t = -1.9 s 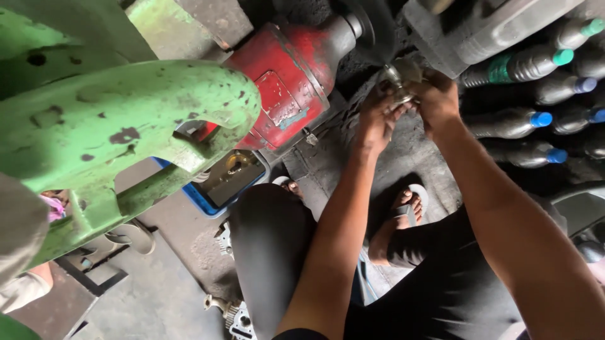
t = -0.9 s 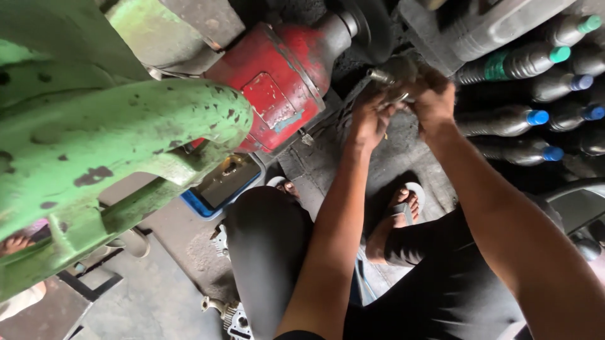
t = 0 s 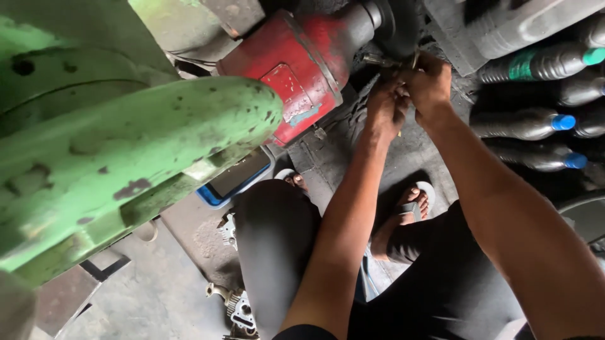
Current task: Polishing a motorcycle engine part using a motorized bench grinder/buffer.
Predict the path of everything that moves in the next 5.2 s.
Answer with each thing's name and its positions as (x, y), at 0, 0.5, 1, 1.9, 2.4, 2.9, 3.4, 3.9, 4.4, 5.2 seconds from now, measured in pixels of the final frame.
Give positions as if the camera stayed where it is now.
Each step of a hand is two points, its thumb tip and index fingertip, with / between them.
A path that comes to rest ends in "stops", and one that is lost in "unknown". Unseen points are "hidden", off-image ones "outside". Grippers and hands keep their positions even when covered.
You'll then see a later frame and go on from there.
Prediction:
round metal disc with central shaft: (403, 64) (412, 62) (426, 68) (426, 57) (406, 65) (423, 55) (400, 70) (396, 67) (410, 56) (407, 57)
left hand: (399, 77)/(397, 76) (407, 79)/(406, 73) (416, 76)/(419, 63) (407, 77)/(407, 74) (394, 81)/(394, 82) (410, 79)/(412, 71) (391, 85)/(397, 76) (390, 87)/(389, 83) (396, 74)/(401, 74) (392, 82)/(393, 75)
right hand: (401, 74)/(399, 59) (412, 71)/(409, 55) (433, 75)/(430, 65) (410, 81)/(416, 64) (400, 79)/(400, 62) (417, 77)/(421, 62) (403, 82)/(401, 66) (400, 78)/(398, 62) (411, 72)/(415, 49) (405, 81)/(406, 61)

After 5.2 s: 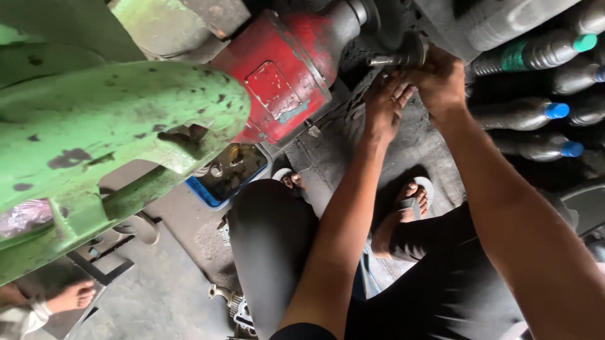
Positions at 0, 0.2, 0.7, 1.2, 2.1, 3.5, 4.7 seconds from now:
round metal disc with central shaft: (407, 53) (408, 63) (413, 55) (400, 76) (415, 65) (414, 55) (403, 73)
left hand: (394, 79)/(394, 71) (397, 83)/(396, 78) (402, 74)/(409, 71) (386, 89)/(400, 81) (400, 80)/(404, 73) (404, 74)/(411, 71) (390, 82)/(395, 74)
right hand: (406, 76)/(406, 57) (407, 78)/(405, 62) (412, 76)/(416, 54) (411, 80)/(420, 49) (424, 63)/(437, 36) (414, 65)/(434, 35) (411, 71)/(427, 35)

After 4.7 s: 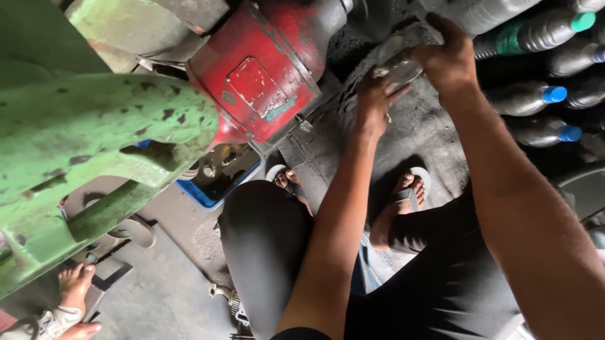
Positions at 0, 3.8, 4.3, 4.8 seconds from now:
round metal disc with central shaft: (401, 59) hidden (148, 229) (148, 229)
brass-rimmed metal disc with hub: hidden (131, 204) (163, 183) (186, 163)
left hand: (387, 70)/(393, 60) (144, 212)/(146, 201) (174, 181)/(168, 180) (188, 182)/(189, 167)

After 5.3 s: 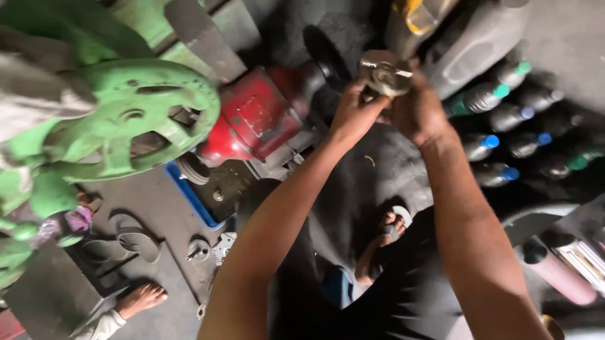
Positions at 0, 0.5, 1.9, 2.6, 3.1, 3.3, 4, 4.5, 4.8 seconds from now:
brass-rimmed metal disc with hub: (386, 74) (379, 95) (363, 94) (364, 94) (358, 101) (362, 98) (357, 97) (369, 100) (373, 99)
left hand: (389, 95)/(392, 85) (368, 112)/(372, 101) (364, 108)/(361, 101) (366, 106)/(363, 98) (366, 110)/(366, 103) (369, 109)/(367, 107) (368, 104)/(369, 93) (379, 110)/(375, 97) (376, 112)/(374, 99)
right hand: (415, 60)/(377, 64) (395, 100)/(380, 103) (381, 95)/(373, 95) (385, 96)/(379, 95) (378, 93)/(370, 96) (385, 92)/(374, 93) (376, 94)/(372, 92) (389, 89)/(382, 95) (390, 94)/(380, 95)

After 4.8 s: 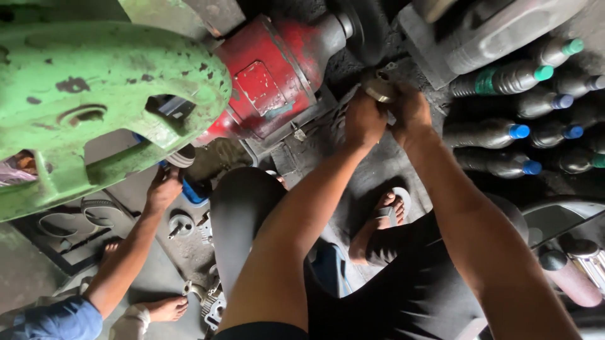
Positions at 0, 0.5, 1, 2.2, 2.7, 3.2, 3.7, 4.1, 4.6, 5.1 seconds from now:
brass-rimmed metal disc with hub: (380, 87) (367, 81) (371, 79) (365, 76) (367, 76) (367, 96) (367, 91) (378, 84) (381, 82) (369, 79)
left hand: (382, 103)/(381, 87) (371, 93)/(370, 76) (369, 89)/(374, 74) (373, 88)/(373, 82) (370, 89)/(370, 83) (375, 103)/(375, 93) (379, 95)/(379, 88) (386, 95)/(387, 84) (391, 93)/(390, 86) (382, 86)/(381, 81)
right hand: (400, 82)/(387, 82) (392, 82)/(380, 81) (395, 83)/(384, 85) (393, 76)/(383, 77) (390, 75)/(380, 76) (387, 93)/(381, 91) (388, 89)/(383, 81) (397, 89)/(393, 86) (400, 84)/(398, 83) (388, 80)/(386, 80)

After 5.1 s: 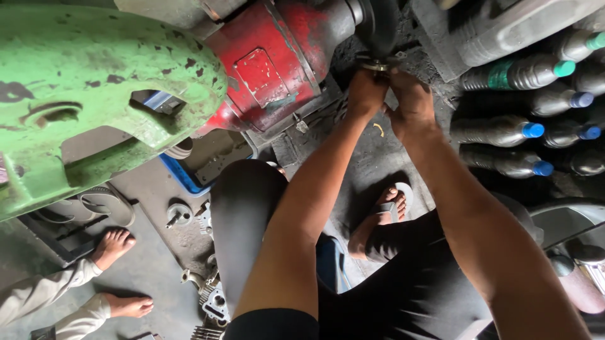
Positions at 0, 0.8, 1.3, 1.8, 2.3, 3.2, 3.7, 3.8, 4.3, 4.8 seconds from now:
brass-rimmed metal disc with hub: (375, 67) (389, 70) (371, 66) (369, 73) (391, 68) (382, 71) (387, 76) stops
left hand: (387, 74)/(387, 69) (397, 82)/(397, 72) (380, 79)/(380, 76) (381, 80)/(382, 73) (397, 84)/(401, 83) (369, 89)/(369, 92) (378, 98)/(375, 94) (378, 95)/(373, 91) (378, 90)/(375, 90) (384, 89)/(376, 90)
right hand: (395, 68)/(393, 68) (413, 76)/(407, 72) (389, 74)/(388, 67) (393, 72)/(387, 68) (412, 69)/(406, 69) (381, 86)/(401, 85) (383, 64)/(401, 65) (386, 92)/(401, 82) (393, 76)/(402, 70) (396, 91)/(410, 80)

